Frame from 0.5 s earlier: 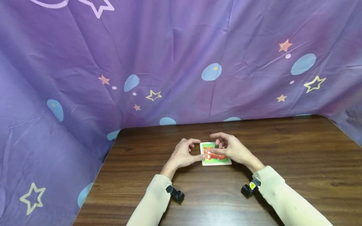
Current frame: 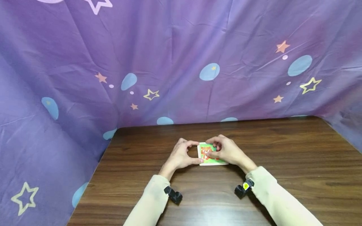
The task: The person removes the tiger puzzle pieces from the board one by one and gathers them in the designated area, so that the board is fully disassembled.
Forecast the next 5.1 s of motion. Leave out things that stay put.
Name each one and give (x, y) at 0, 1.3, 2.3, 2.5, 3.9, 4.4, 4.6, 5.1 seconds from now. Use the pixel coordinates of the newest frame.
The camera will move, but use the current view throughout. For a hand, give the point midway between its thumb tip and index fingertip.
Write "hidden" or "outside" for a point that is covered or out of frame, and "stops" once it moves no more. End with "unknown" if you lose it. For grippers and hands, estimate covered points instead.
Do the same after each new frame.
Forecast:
green and orange corner puzzle piece: (204, 147) (204, 146) (203, 145) (204, 145) (235, 132) (257, 135) (263, 137) (269, 143)
right hand: (212, 148) (210, 146) (210, 146) (211, 145) (241, 133) (264, 135) (270, 137) (275, 143)

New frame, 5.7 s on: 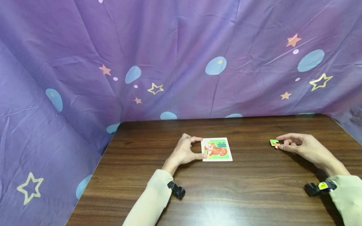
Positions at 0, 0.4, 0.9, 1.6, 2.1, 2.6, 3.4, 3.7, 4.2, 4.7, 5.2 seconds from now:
right hand: (281, 142) (282, 141) (281, 141) (281, 142) (279, 125) (244, 119) (218, 141) (218, 144) (216, 148) stops

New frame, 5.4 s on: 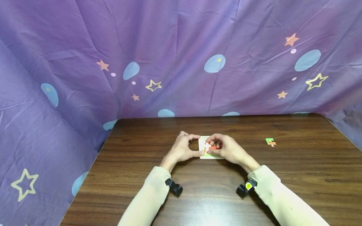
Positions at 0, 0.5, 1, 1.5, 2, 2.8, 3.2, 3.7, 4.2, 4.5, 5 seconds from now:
orange and white edge puzzle piece: (206, 146) (206, 146) (207, 145) (212, 137) (238, 122) (273, 121) (278, 135) (276, 147) (276, 150) stops
right hand: (212, 147) (212, 146) (212, 146) (218, 138) (243, 122) (279, 122) (283, 135) (282, 147) stops

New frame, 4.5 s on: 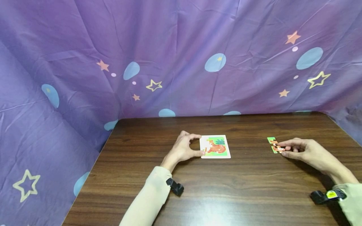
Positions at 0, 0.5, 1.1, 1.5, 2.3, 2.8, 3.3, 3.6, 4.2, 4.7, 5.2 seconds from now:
right hand: (283, 148) (283, 148) (283, 147) (284, 145) (279, 123) (252, 113) (226, 122) (218, 132) (217, 143) (216, 146) (214, 148)

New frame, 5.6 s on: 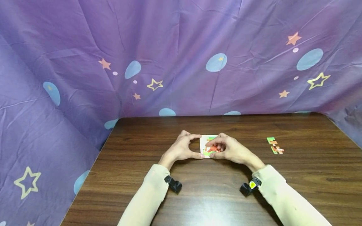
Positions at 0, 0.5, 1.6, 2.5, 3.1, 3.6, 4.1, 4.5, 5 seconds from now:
green and white corner puzzle piece: (207, 153) (207, 153) (208, 151) (218, 137) (258, 121) (278, 130) (281, 151) (282, 159) (282, 162)
right hand: (213, 150) (213, 151) (214, 151) (224, 137) (263, 120) (283, 130) (285, 148) (287, 155) (285, 158)

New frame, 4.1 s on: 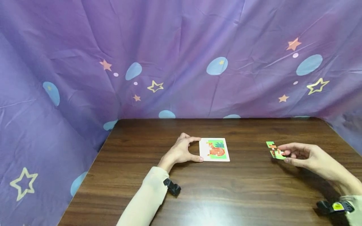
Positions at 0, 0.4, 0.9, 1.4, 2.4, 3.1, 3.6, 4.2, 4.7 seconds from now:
green and white corner puzzle piece: (280, 154) (282, 162) (281, 166) stops
right hand: (284, 152) (286, 159) (284, 162) (284, 163) (287, 152) (262, 124) (238, 122) (220, 131) (219, 137)

